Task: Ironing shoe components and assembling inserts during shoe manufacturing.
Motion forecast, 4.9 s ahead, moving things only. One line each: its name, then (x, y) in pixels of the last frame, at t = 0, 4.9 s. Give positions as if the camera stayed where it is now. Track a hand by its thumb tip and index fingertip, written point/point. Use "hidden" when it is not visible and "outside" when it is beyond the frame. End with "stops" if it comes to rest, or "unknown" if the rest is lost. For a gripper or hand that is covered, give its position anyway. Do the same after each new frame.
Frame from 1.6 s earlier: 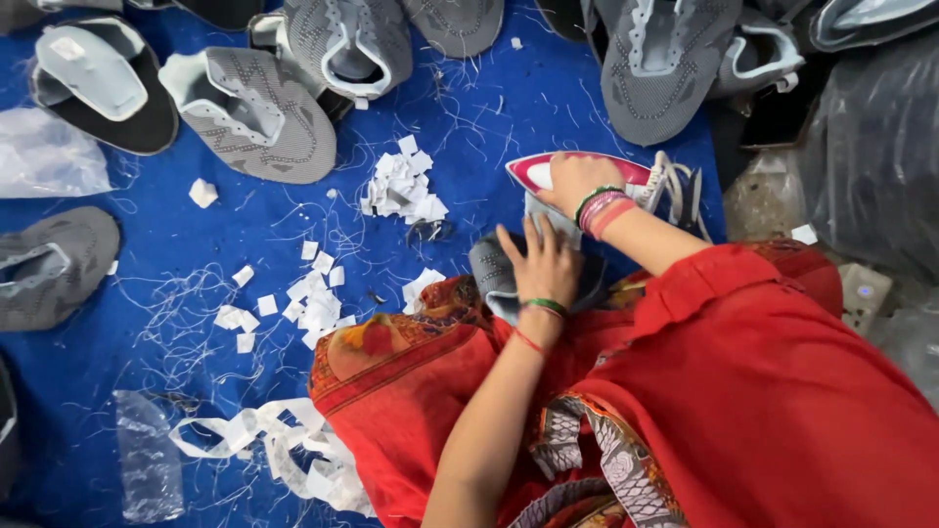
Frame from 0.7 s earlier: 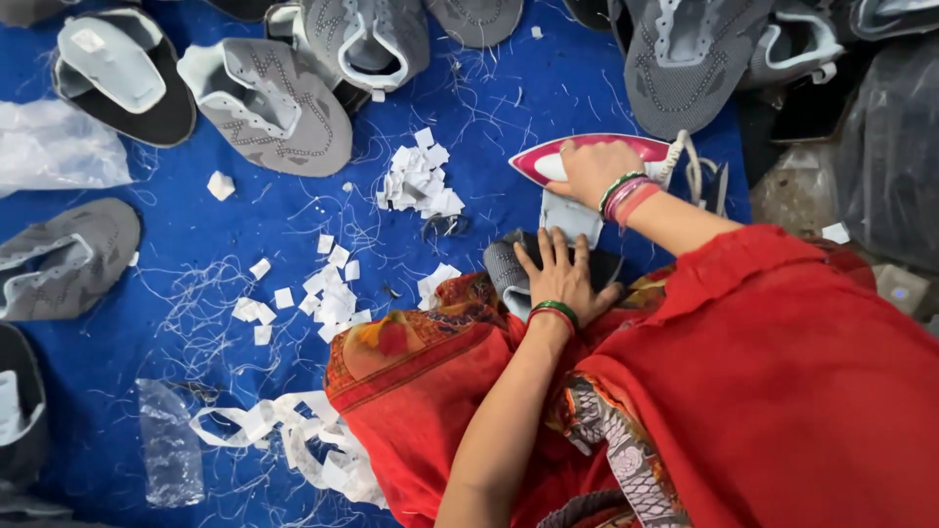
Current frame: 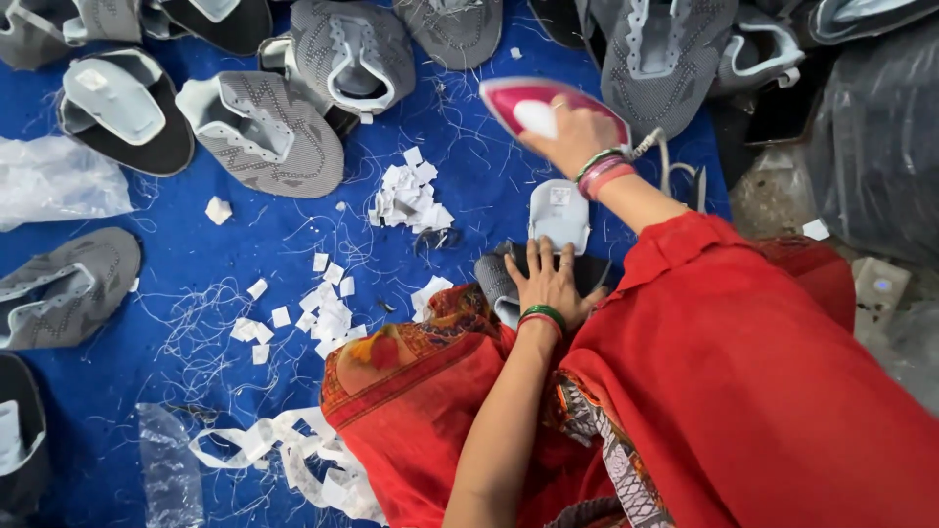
grey knit shoe upper: (540, 267) (58, 481)
left hand: (605, 293)/(565, 244) outside

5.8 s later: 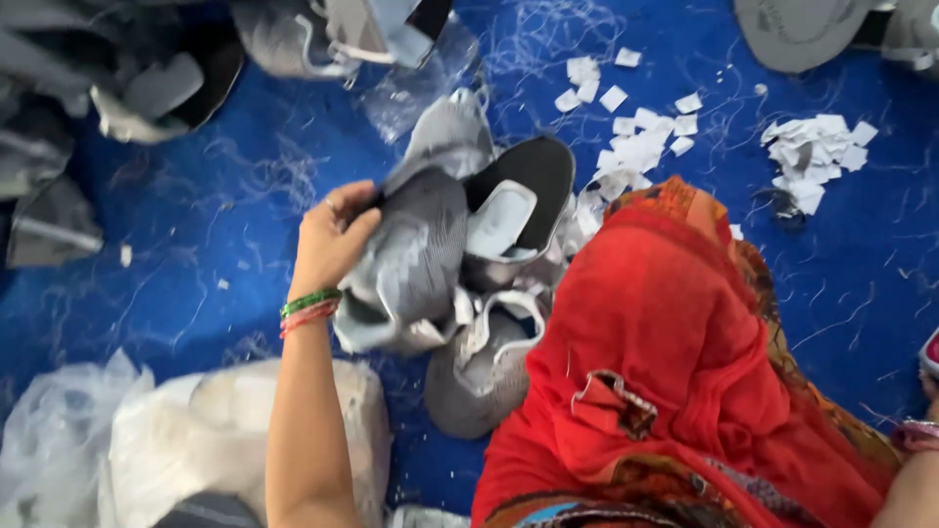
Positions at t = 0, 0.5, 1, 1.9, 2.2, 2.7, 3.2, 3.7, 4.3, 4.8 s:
grey knit shoe upper: (403, 261) (405, 266) (384, 301) (903, 308) (930, 317) outside (864, 363) (815, 339) (816, 334) (817, 327)
grey shoe upper with black lining: (445, 139) (406, 158) stops
small dark scrap bundle: (782, 204) (782, 204) (782, 204) (782, 204) (782, 204) (782, 204) (782, 204) (787, 229) (757, 119) (729, 15)
left hand: (373, 217)/(366, 191) (427, 320)/(376, 266) (413, 354)/(393, 308) outside outside outside (875, 326)/(871, 328) (789, 241)/(784, 201) (805, 77)/(807, 36) (845, 162)/(839, 163)

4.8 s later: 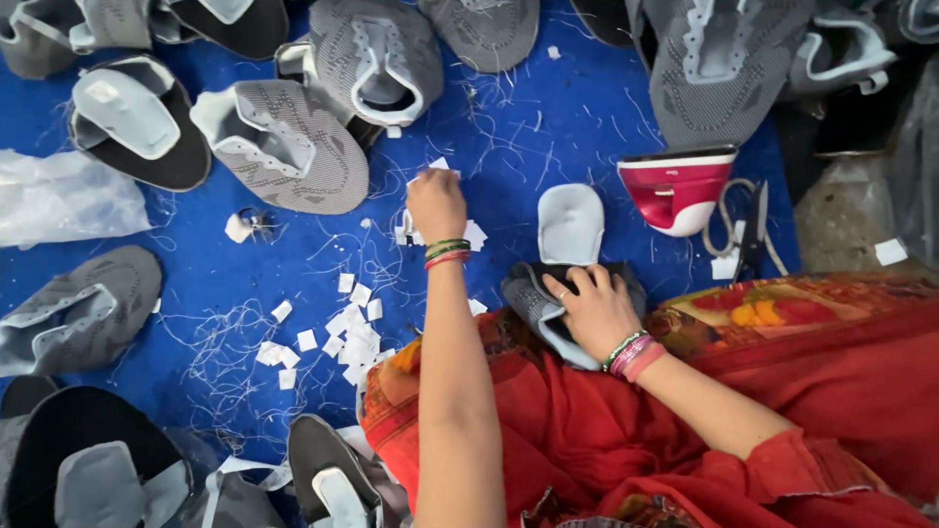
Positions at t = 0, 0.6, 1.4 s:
left hand: (452, 175)/(451, 176) (438, 177)/(423, 179) (544, 210)/(548, 181)
right hand: (568, 314)/(546, 277) (561, 294)/(548, 277) (570, 283)/(565, 257)

